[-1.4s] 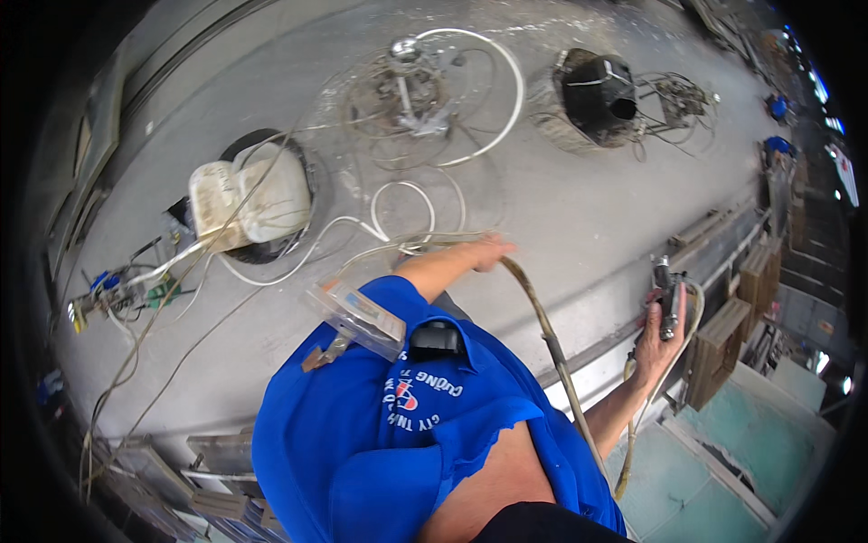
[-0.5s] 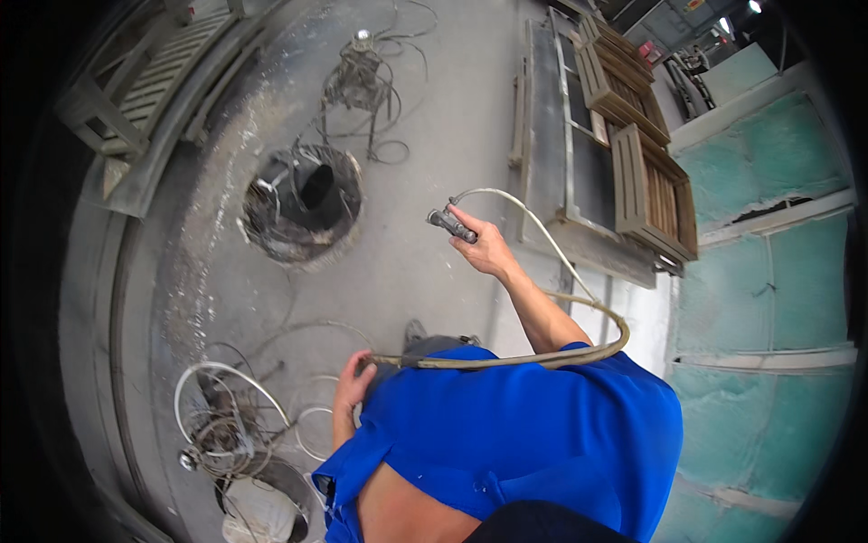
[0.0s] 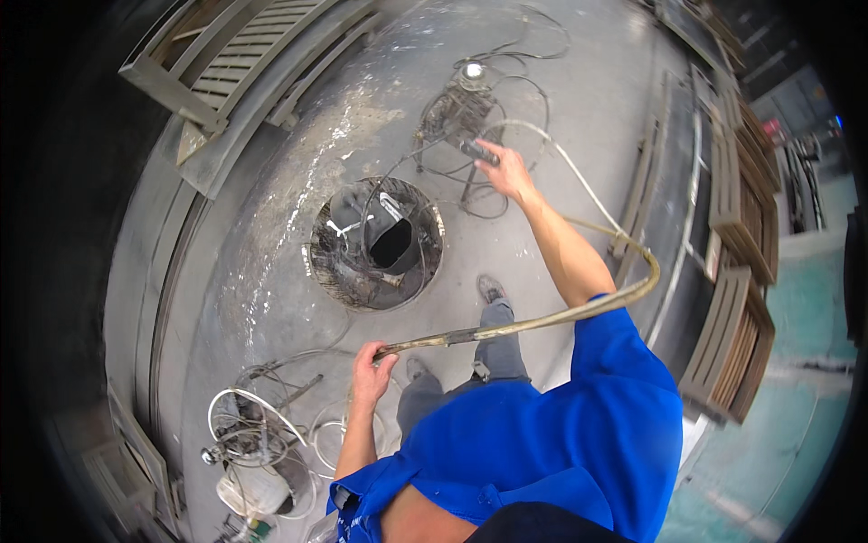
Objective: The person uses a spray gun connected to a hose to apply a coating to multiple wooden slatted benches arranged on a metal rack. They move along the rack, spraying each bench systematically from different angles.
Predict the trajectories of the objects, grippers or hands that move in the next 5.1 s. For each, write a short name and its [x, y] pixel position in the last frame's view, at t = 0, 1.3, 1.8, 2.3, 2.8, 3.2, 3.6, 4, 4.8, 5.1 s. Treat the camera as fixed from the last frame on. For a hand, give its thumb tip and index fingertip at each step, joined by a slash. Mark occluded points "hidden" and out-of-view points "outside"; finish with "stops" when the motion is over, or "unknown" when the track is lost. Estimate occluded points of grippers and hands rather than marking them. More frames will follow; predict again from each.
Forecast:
light grey spray gun: [271, 441] [271, 441] [271, 441] [271, 441] [276, 457] [272, 452] [243, 471] [276, 538] outside outside
tan hose: [542, 322] [423, 463] stops
white hose: [244, 394] [244, 394] [244, 394] [244, 394] [283, 417] [243, 401] [182, 420] [209, 537] outside outside
left hand: [395, 356]/[385, 347] [448, 386]/[434, 373] [426, 501]/[425, 500] [324, 499]/[325, 498] [272, 463]/[281, 465] [270, 457]/[280, 456] [242, 473]/[243, 469] outside outside outside
right hand: [476, 162]/[477, 139] [474, 286]/[481, 280] [348, 395]/[349, 373] [273, 401]/[288, 386] [287, 410]/[294, 413] [257, 422]/[263, 425] [213, 447]/[217, 446] outside outside outside

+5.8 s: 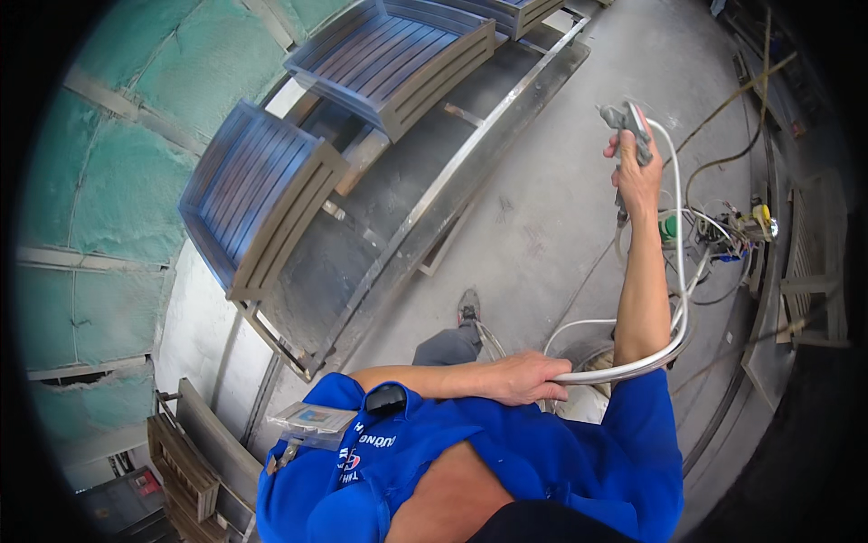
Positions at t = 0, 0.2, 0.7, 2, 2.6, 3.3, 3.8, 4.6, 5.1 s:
light grey spray gun: [629, 133] [575, 100] [591, 47] outside outside [534, 70] [488, 108] [359, 206] [270, 359]
white hose: [651, 361] [662, 299] [671, 214] [674, 62] [674, 68] [664, 144] [629, 211] [494, 336] [409, 448]
left hand: [565, 399]/[564, 385] [574, 347]/[570, 333] [603, 249]/[592, 244] [636, 99]/[632, 98] [644, 114]/[640, 111] [598, 246]/[596, 234] [545, 317]/[541, 301] [453, 434]/[446, 418] [417, 487]/[409, 476]
right hand: [624, 130]/[628, 113] [561, 119]/[559, 93] [568, 62]/[569, 48] outside [605, 6]/[605, 1] [531, 92]/[515, 73] [489, 120]/[480, 100] [370, 193]/[364, 166] [280, 338]/[266, 314]

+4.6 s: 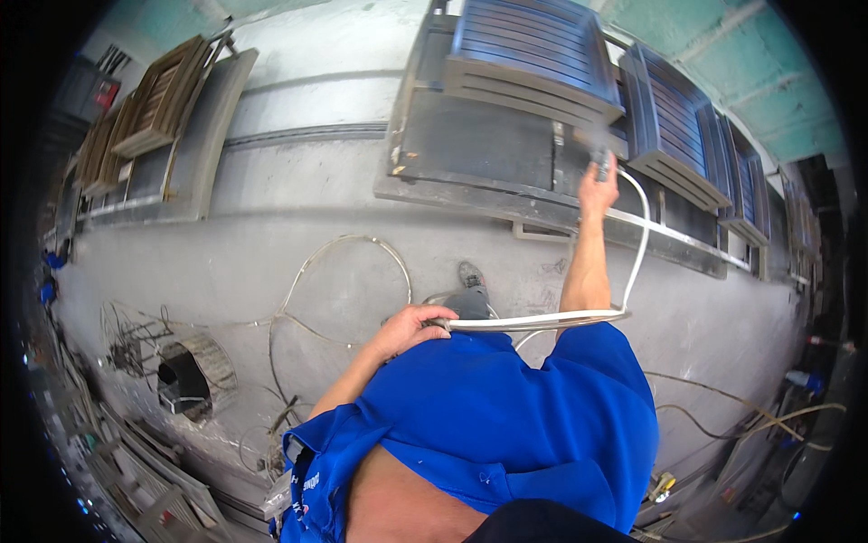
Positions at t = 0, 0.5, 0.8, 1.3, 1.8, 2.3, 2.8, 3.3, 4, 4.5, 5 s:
light grey spray gun: [601, 163] [445, 119] [315, 121] [181, 147] [144, 157] [122, 174] [129, 183] [112, 211] [85, 218] [87, 224] [92, 222]
white hose: [576, 316] [473, 298] [313, 266] [216, 213] [156, 226] [124, 248] [115, 262] [94, 293] [84, 268] [77, 288] [79, 284]
left hand: [445, 336]/[455, 320] [354, 336]/[358, 320] [288, 288]/[287, 276] [202, 250]/[201, 243] [149, 273]/[149, 267] [119, 280]/[118, 273] [111, 265]/[112, 258] [93, 281]/[94, 275] [84, 271]/[85, 267] [80, 276]/[82, 273] [78, 277]/[80, 274]
right hand: [594, 162]/[611, 150] [433, 125]/[448, 102] [302, 123]/[314, 100] [175, 154]/[180, 134] [142, 161]/[143, 145] [121, 179]/[122, 164] [127, 187]/[130, 172] [111, 213]/[114, 201] [84, 222]/[85, 211] [88, 227]/[87, 217] [93, 221]/[91, 214]

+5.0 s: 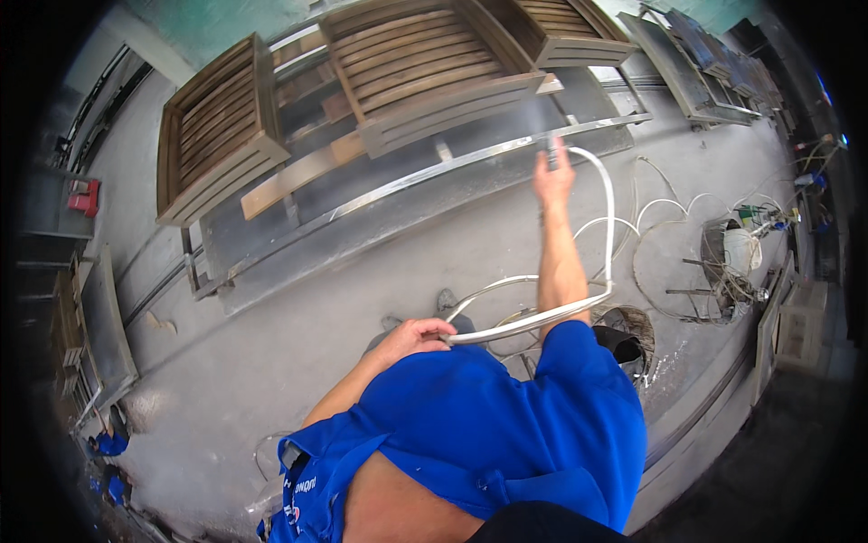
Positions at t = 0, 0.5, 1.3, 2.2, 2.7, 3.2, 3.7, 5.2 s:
light grey spray gun: [551, 151] [226, 256] [171, 268] [278, 248] [626, 458] [682, 353] [687, 406] [756, 281]
white hose: [563, 311] [320, 404] [212, 396] [382, 402] [485, 499] [586, 350] [726, 362] [745, 312]
left hand: [447, 349]/[453, 335] [336, 367]/[342, 356] [274, 404]/[277, 395] [318, 387]/[325, 377] [454, 317]/[463, 317] [581, 246]/[590, 250] [841, 321]/[844, 318] [710, 271]/[713, 275]
right hand: [541, 153]/[556, 132] [305, 206]/[303, 176] [255, 213]/[261, 186] [309, 221]/[311, 188] [558, 331]/[598, 320] [653, 349]/[665, 359] [690, 399]/[684, 417] [728, 280]/[733, 278]

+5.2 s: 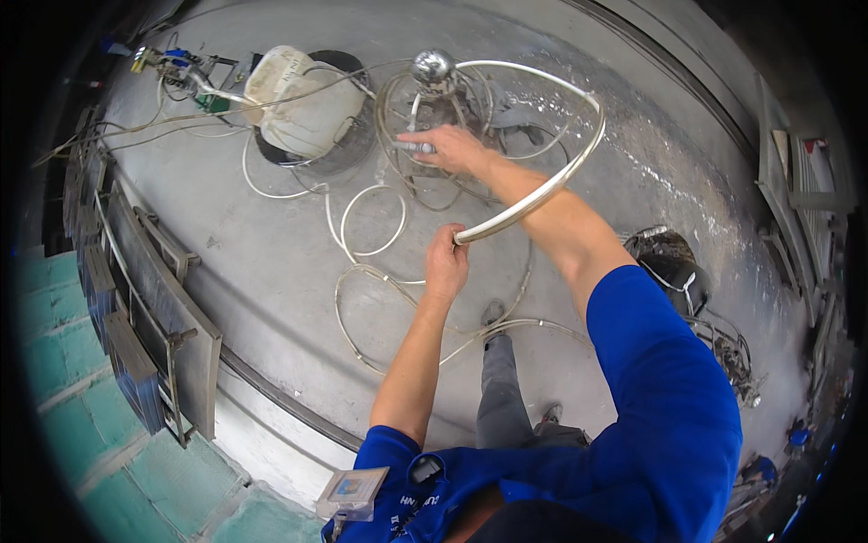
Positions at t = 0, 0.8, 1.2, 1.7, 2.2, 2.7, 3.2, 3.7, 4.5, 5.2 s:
dark metal spray gun: hidden [720, 389] [711, 375] [732, 383] [734, 366] outside outside hidden [143, 531] outside
light grey spray gun: [415, 147] [595, 180] hidden hidden hidden hidden hidden hidden hidden hidden
tan hose: [529, 322] [529, 322] [529, 322] [683, 446] [785, 422] outside outside [227, 500] [151, 479] [194, 538]
white hose: [563, 174] [555, 399] stops
left hand: [462, 247]/[462, 233] [620, 301]/[628, 275] [710, 396]/[720, 393] [735, 410]/[735, 407] [742, 419]/[748, 414] outside [363, 541]/[327, 542] [366, 445]/[353, 425] [177, 515]/[192, 516] outside
right hand: [418, 157]/[398, 140] [646, 432]/[650, 438] [671, 440]/[662, 457] [664, 435]/[657, 431] [748, 454]/[753, 433] outside outside unknown

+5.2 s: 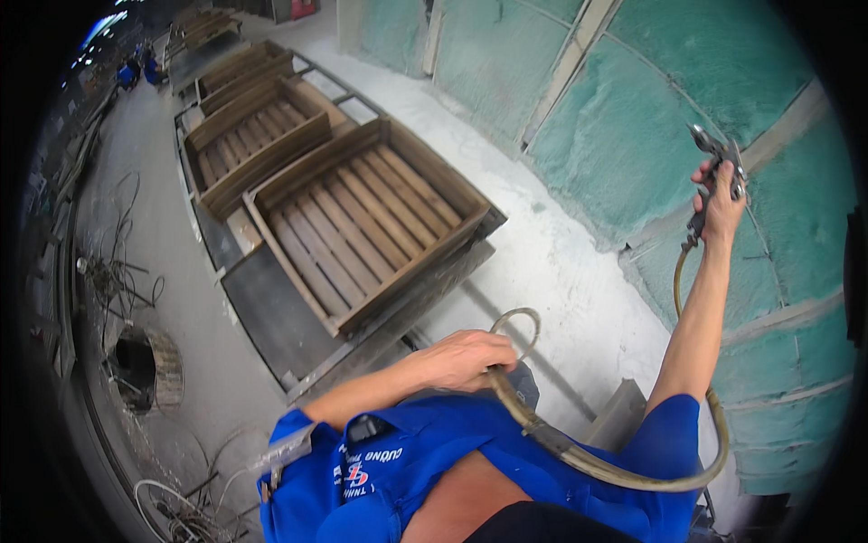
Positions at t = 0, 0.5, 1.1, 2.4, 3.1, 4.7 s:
dark metal spray gun: [717, 166] [680, 71] [522, 96] [546, 136] [562, 171] [577, 256]
tan hose: [610, 472] [658, 299] [643, 240] [640, 171] [633, 214] [665, 344]
left hand: [503, 386]/[492, 368] [562, 253]/[551, 258] [582, 247]/[575, 255] [609, 215]/[607, 227] [608, 238]/[606, 256] [627, 369]/[623, 383]
right hand: [725, 160]/[713, 156] [683, 61]/[675, 52] [520, 98]/[510, 89] [550, 139]/[537, 136] [565, 176]/[551, 167] [573, 263]/[565, 243]

